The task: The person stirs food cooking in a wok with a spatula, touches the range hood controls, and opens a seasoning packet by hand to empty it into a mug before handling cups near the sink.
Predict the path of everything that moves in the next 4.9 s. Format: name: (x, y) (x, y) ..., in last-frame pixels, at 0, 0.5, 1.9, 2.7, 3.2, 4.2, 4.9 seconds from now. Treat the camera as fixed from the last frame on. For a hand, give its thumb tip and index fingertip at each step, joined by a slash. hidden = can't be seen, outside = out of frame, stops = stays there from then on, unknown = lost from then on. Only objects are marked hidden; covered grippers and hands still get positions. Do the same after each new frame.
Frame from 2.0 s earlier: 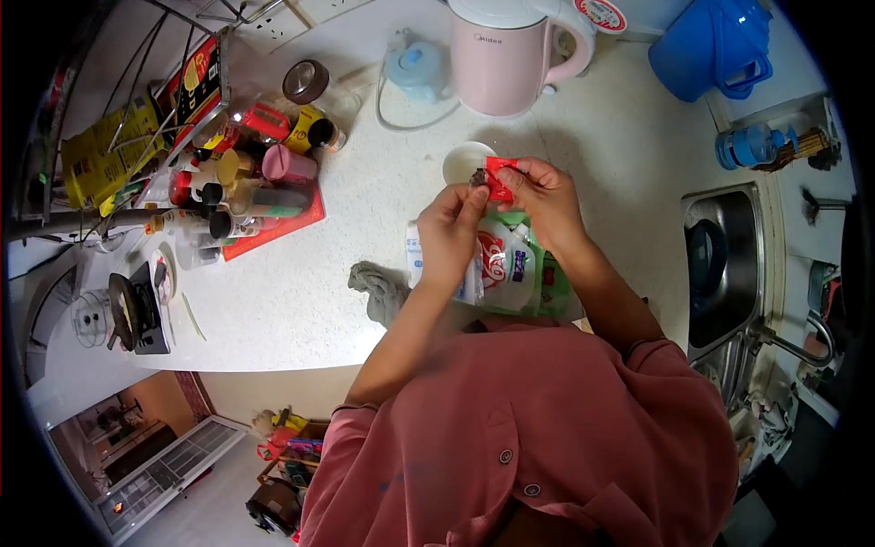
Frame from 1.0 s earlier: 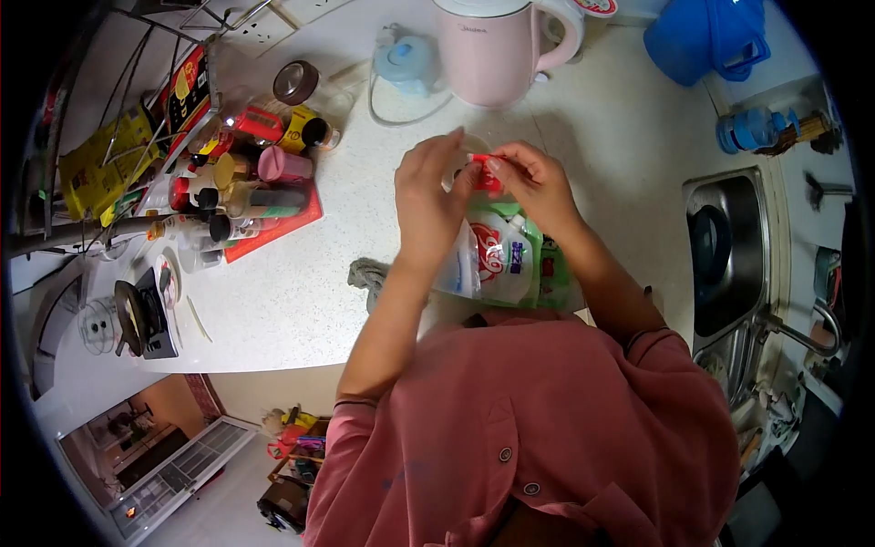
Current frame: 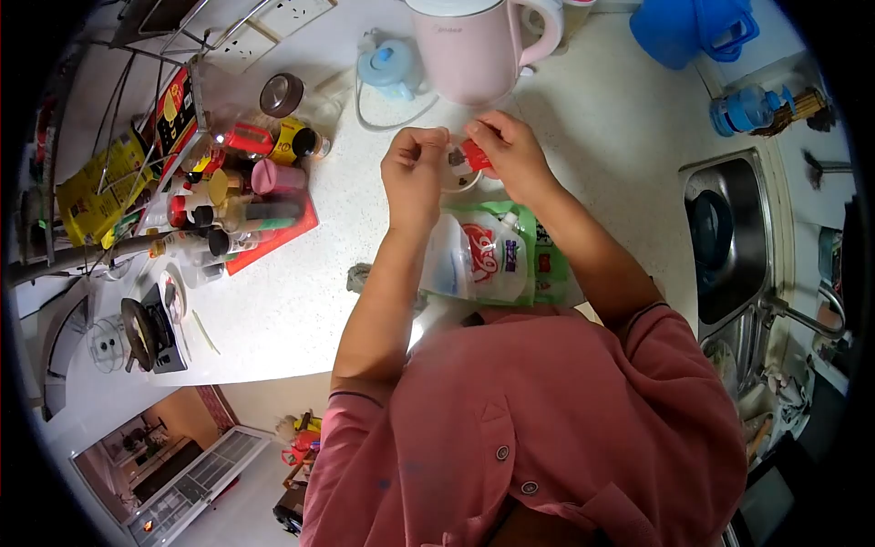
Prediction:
small red seasoning packet: (473, 156) (475, 160) (466, 159) (439, 158) (446, 155) (445, 157) (449, 150)
left hand: (439, 133)/(444, 138) (415, 180)/(412, 175) (465, 167)/(478, 181) (426, 165)/(421, 161) (428, 161)/(425, 157) (428, 166)/(427, 154) (429, 162)/(427, 147)
right hand: (470, 126)/(465, 134) (474, 138)/(471, 138) (465, 144)/(471, 139) (452, 152)/(447, 144) (461, 150)/(454, 143) (456, 152)/(456, 144) (463, 150)/(462, 143)

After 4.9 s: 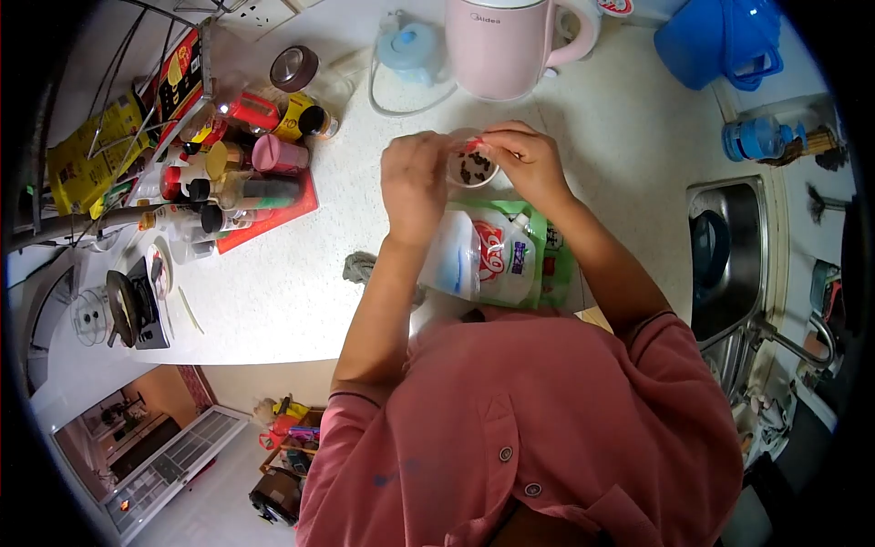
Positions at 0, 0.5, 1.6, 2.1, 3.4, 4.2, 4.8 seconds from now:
small red seasoning packet: (470, 144) (472, 156) (471, 152) (484, 134) (449, 145) (442, 143) (454, 134)
left hand: (448, 154)/(449, 138) (455, 155)/(451, 151) (464, 184)/(445, 167) (453, 176)/(433, 151) (460, 161)/(466, 166) (454, 156)/(470, 168) (459, 157)/(456, 151)
right hand: (484, 145)/(484, 138) (480, 146)/(477, 138) (484, 149)/(480, 138) (502, 124)/(491, 124) (469, 147)/(466, 143) (460, 143)/(456, 146) (466, 147)/(459, 139)

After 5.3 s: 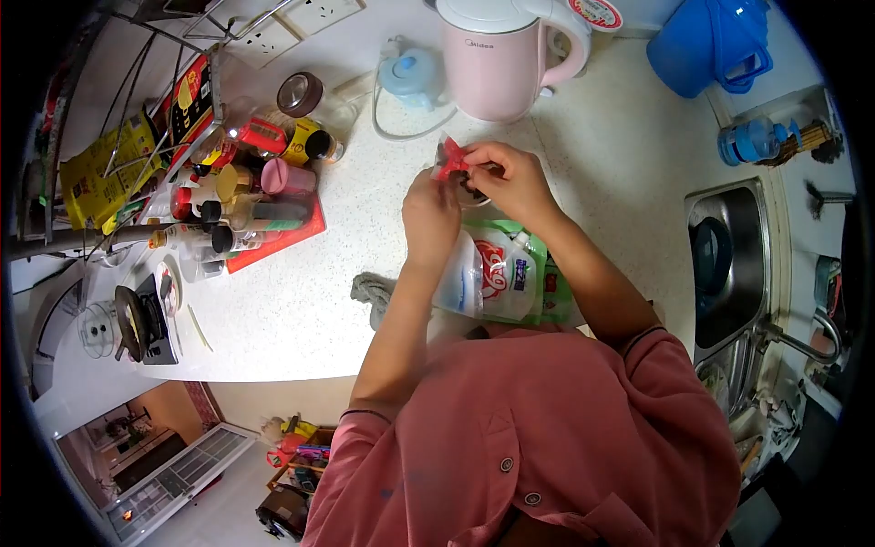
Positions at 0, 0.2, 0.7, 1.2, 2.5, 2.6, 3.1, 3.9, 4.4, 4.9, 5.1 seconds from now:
small red seasoning packet: (453, 159) (454, 162) (471, 154) (472, 158) (474, 161) (471, 163) (465, 167) (466, 174) stops
left hand: (448, 181)/(449, 179) (449, 182)/(451, 174) (456, 185)/(443, 137) (447, 186)/(443, 142) (455, 173)/(445, 159) (455, 176)/(450, 172) (449, 176)/(445, 171) (447, 179)/(449, 173) stops
right hand: (471, 173)/(466, 161) (475, 174)/(467, 163) (490, 169)/(488, 154) (490, 175)/(488, 161) (488, 179)/(486, 165) (484, 182)/(482, 168) (479, 164)/(477, 157) (477, 169)/(476, 165) (479, 166)/(479, 160) stops

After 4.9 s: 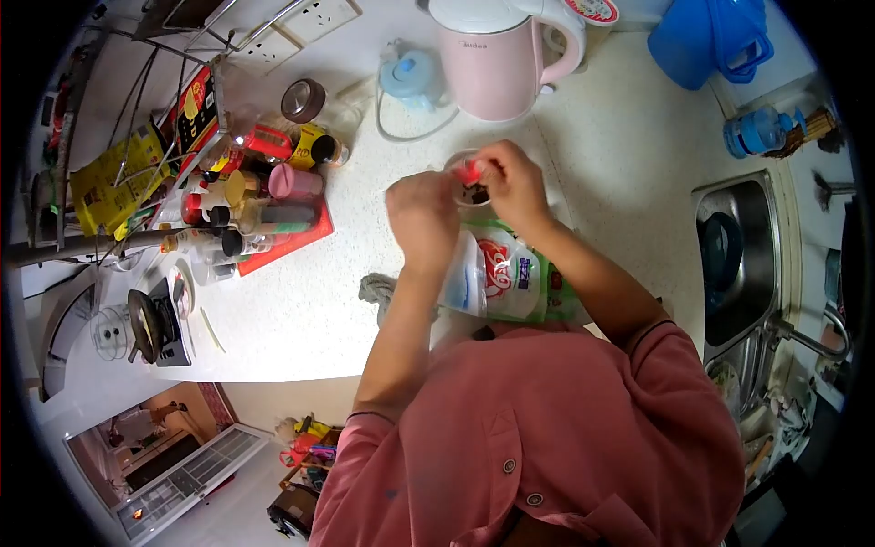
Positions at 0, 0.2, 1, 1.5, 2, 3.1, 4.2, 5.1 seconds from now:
small red seasoning packet: (468, 174) (470, 177) (469, 166) (459, 162) (465, 169) (454, 158) (465, 164) (467, 171)
right hand: (478, 165)/(479, 158) (479, 166)/(480, 158) (479, 152)/(477, 147) (460, 177)/(468, 158) (472, 180)/(479, 172) (469, 162)/(473, 149) (492, 173)/(485, 157) (485, 164)/(476, 152)

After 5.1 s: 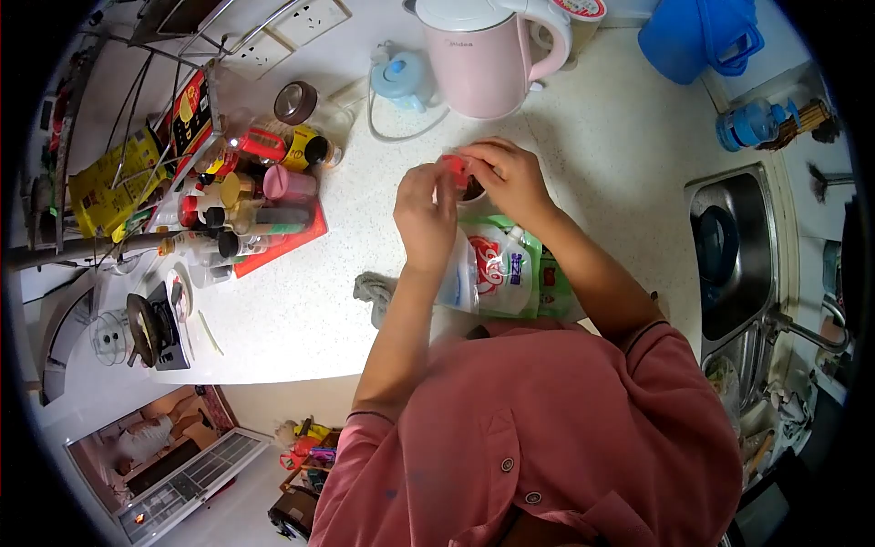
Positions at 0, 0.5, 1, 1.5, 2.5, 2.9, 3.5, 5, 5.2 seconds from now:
small red seasoning packet: (455, 168) (452, 160) (446, 162) (455, 155) (448, 156) (456, 167) (459, 182) (501, 148) (483, 209)
left hand: (446, 174)/(445, 165) (434, 168)/(426, 145) (437, 179)/(438, 162) (438, 161)/(439, 156) (426, 195)/(421, 177) (442, 184)/(432, 164) (456, 200)/(454, 181) (423, 186)/(412, 171) (463, 224)/(454, 194)
right hand: (474, 160)/(464, 149) (470, 153)/(461, 143) (473, 175)/(458, 160) (471, 153)/(466, 144) (473, 160)/(470, 153) (475, 156)/(472, 158) (477, 168)/(469, 169) (520, 134)/(512, 132) (498, 191)/(491, 187)

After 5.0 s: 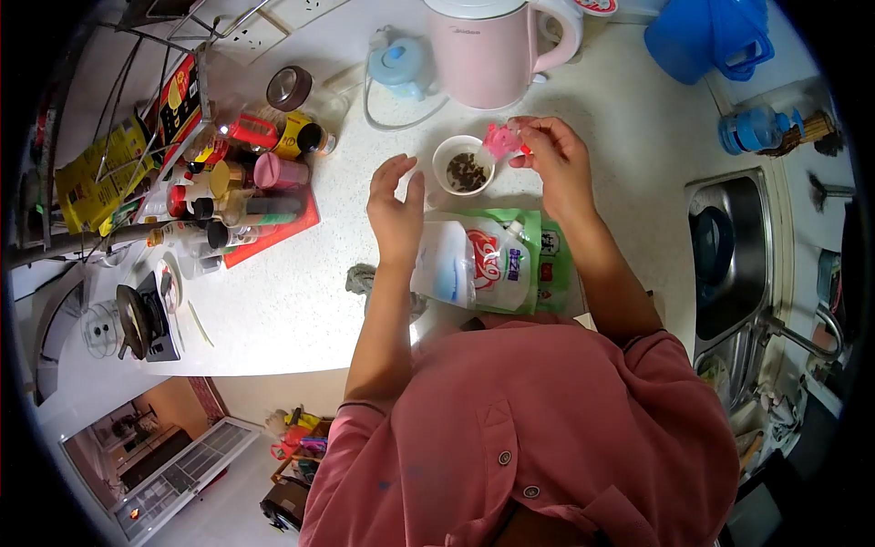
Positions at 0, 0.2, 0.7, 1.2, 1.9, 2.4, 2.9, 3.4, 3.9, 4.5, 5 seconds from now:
small red seasoning packet: (503, 141) (483, 203) (485, 239) (477, 236) (515, 183) (530, 154) stops
pink mug with white interior: (463, 165) (463, 165) (463, 165) (463, 165) (463, 165) (466, 157) (529, 190) (564, 283) (569, 333) (696, 310) (770, 277)
left hand: (421, 178)/(410, 161) (463, 219)/(455, 188) (467, 246)/(473, 225) (447, 224)/(454, 222) (451, 224)/(449, 210) (419, 231)/(420, 215) (436, 252)/(438, 237) (478, 314)/(487, 300) (518, 363)/(522, 338) (672, 331)/(676, 323) (754, 302)/(759, 302)
right hand: (525, 128)/(517, 125) (500, 186)/(493, 181) (488, 226)/(495, 222) (497, 219)/(502, 212) (503, 195)/(503, 169) (467, 188)/(462, 117) (523, 220)/(545, 145) (548, 308)/(593, 255) (556, 351)/(598, 315) (733, 340)/(744, 303) (763, 289)/(757, 275)

